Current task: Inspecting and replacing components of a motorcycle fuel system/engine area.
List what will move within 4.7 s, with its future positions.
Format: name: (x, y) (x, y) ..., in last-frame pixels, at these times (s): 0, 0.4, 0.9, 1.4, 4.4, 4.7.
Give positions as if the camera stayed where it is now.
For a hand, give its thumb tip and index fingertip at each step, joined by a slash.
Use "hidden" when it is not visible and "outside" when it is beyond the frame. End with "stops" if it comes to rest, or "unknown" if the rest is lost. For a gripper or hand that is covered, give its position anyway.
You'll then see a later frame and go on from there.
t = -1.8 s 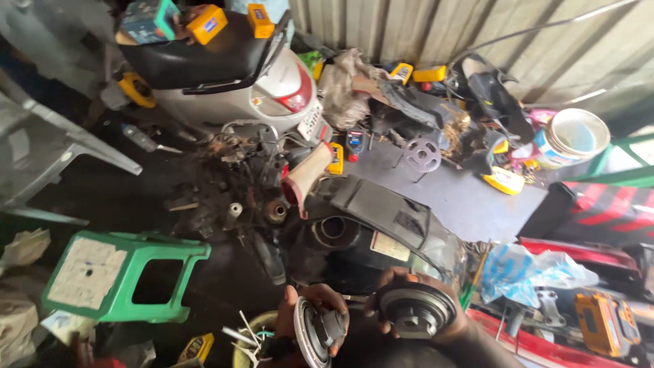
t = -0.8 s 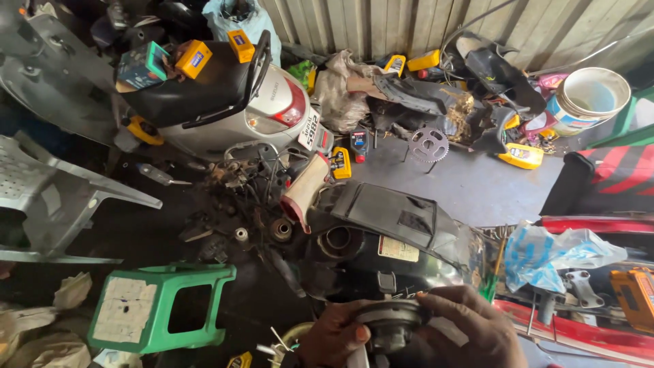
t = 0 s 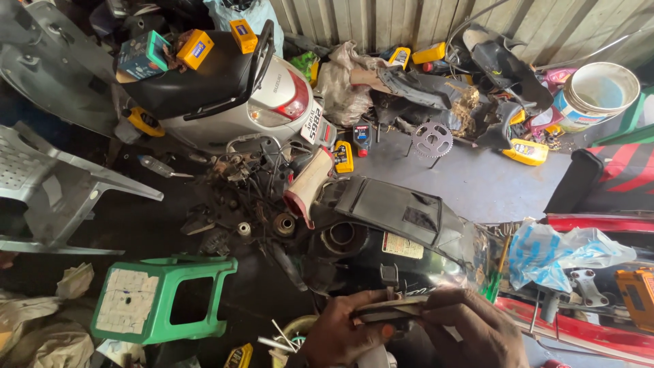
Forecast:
shiny silver fuel cap: (373, 360) (380, 357) (358, 351) (361, 341) hidden (385, 305)
worn dark metal fuel cap: (392, 313) (391, 304) (387, 304) (387, 290) (602, 302) (602, 302)
rubber gasket ring: hidden hidden hidden hidden (522, 325) (512, 308)
left hand: (387, 328)/(395, 300) (382, 317)/(387, 299) (347, 304)/(388, 286) (347, 280)/(385, 298) unknown
right hand: (418, 318)/(434, 316) (407, 351)/(415, 337) (401, 345)/(398, 328) (405, 352)/(403, 334) (558, 328)/(548, 320) (562, 319)/(548, 303)

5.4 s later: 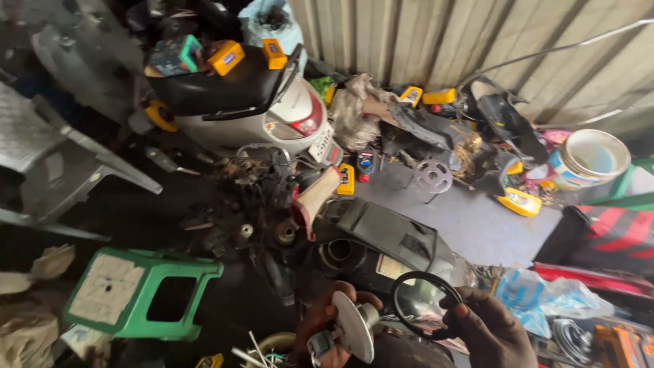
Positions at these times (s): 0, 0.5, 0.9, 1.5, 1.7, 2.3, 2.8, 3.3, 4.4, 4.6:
shiny silver fuel cap: (352, 325) (356, 323) (362, 320) (363, 319) (362, 310) (391, 321) (380, 306) (387, 305) (377, 283) (376, 282)
rubber gasket ring: (425, 305) (418, 310) (388, 306) (386, 306) (418, 312) (405, 323) (383, 304) (387, 305) (377, 285) (377, 285)
left hand: (328, 300)/(351, 289) (343, 288)/(367, 297) (356, 283)/(375, 296) (354, 276)/(373, 284) (350, 276)/(367, 275) (391, 297)/(404, 300) (344, 287)/(363, 293) (371, 293)/(377, 285) (353, 294)/(365, 266) (348, 287)/(367, 268)
right hand: (465, 310)/(456, 298) (442, 327)/(443, 307) (392, 355)/(391, 333) (391, 352)/(397, 332) (455, 326)/(453, 309) (417, 303)/(417, 296) (410, 298)/(410, 295) stops

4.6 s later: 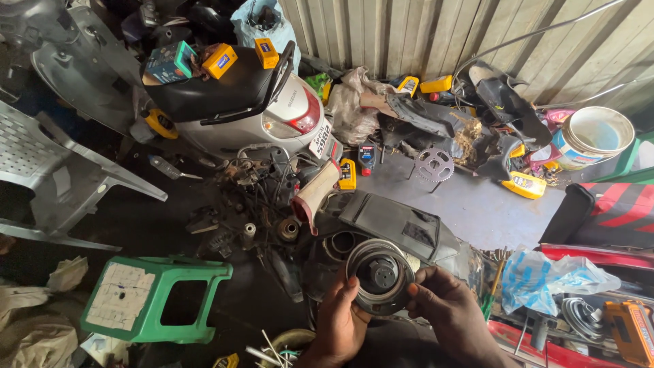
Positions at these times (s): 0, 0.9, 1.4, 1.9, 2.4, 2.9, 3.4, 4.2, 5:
shiny silver fuel cap: (379, 274) (389, 282) (387, 295) (385, 297) (378, 285) (386, 280) (393, 296) (390, 279) (358, 268)
rubber gasket ring: (380, 277) (389, 281) (387, 293) (385, 294) (402, 292) (387, 279) (393, 295) (390, 279) (358, 268)
left hand: (352, 278)/(371, 260) (365, 284)/(379, 264) (363, 282)/(376, 289) (357, 280)/(367, 298) (353, 270)/(371, 277) (356, 267)/(379, 264) (370, 276)/(388, 279) (356, 266)/(376, 255) unknown
right hand: (415, 287)/(413, 286) (415, 290)/(414, 278) (417, 293)/(414, 282) (416, 297)/(411, 287) (432, 299)/(435, 290) (409, 326)/(400, 313) (419, 293)/(423, 276) (433, 280)/(427, 280) (381, 295)/(386, 292)

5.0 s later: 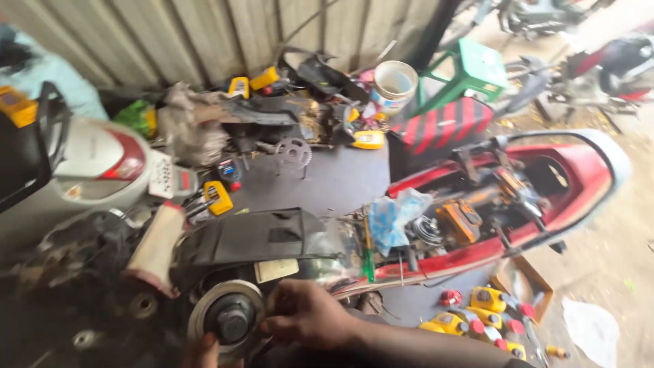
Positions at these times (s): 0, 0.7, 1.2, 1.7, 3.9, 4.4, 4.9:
shiny silver fuel cap: (229, 317) (228, 323) (236, 320) (243, 328) hidden (217, 331) (264, 306)
rubber gasket ring: (229, 317) (228, 323) (236, 320) (243, 328) hidden (217, 331) (264, 306)
right hand: (264, 325)/(270, 317) (262, 323)/(272, 326) (269, 326)/(279, 326) (282, 323)/(284, 322) (429, 255)/(429, 248) (439, 261)/(439, 255) (315, 338)/(299, 288)

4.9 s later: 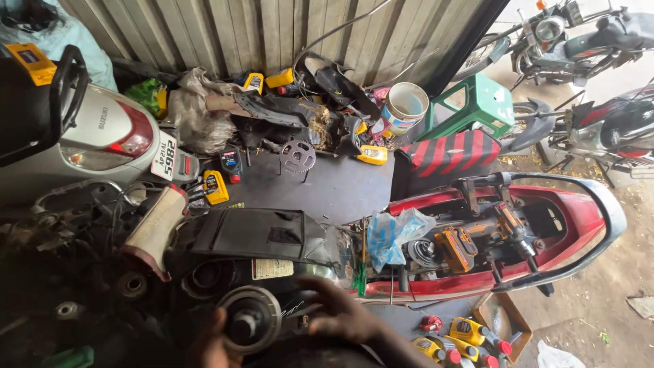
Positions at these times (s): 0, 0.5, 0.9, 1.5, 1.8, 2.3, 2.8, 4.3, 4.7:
shiny silver fuel cap: (259, 295) (321, 273) (310, 269) (289, 229) (272, 250) (278, 265) (248, 263) (264, 280) (260, 284)
rubber gasket ring: (259, 295) (321, 273) (310, 269) (289, 229) (272, 250) (278, 265) hidden hidden hidden
black fuel tank cover: (253, 233) (253, 233) (282, 231) (260, 218) (267, 219) (267, 222) (264, 223) (243, 232) (253, 229)
right hand: (312, 329)/(301, 281) (333, 276)/(317, 273) (315, 257)/(316, 267) (287, 239)/(291, 226) (274, 266)/(275, 241) (294, 279)/(276, 243) (248, 291)/(242, 246) (271, 265)/(268, 255) (265, 267)/(254, 262)

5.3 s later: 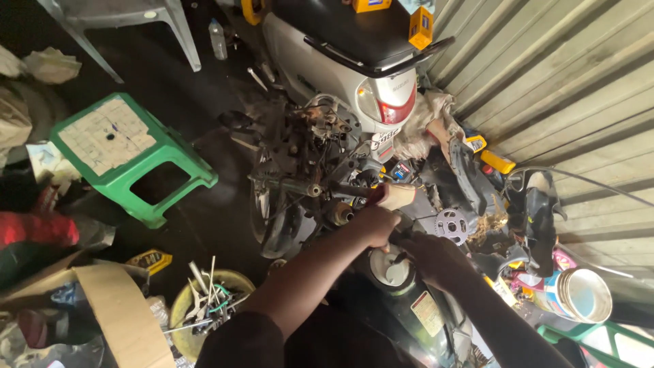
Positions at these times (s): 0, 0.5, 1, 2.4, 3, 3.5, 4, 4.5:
black fuel tank cover: (419, 231) (423, 228) (426, 228) (416, 228) (418, 223) (414, 217) (412, 218) (409, 213)
left hand: (386, 244)/(389, 224) (383, 250)/(396, 216) (387, 262)/(401, 233) (379, 267)/(402, 229) (385, 267)/(402, 226) (385, 264)/(400, 225) (385, 253)/(403, 224) (386, 251)/(405, 222)
right hand: (406, 264)/(396, 248) (410, 256)/(396, 245) (408, 254)/(408, 246) (402, 265)/(403, 258) (398, 261)/(406, 254) (397, 250)/(406, 253) (407, 254)/(405, 253) (407, 251)/(398, 248)

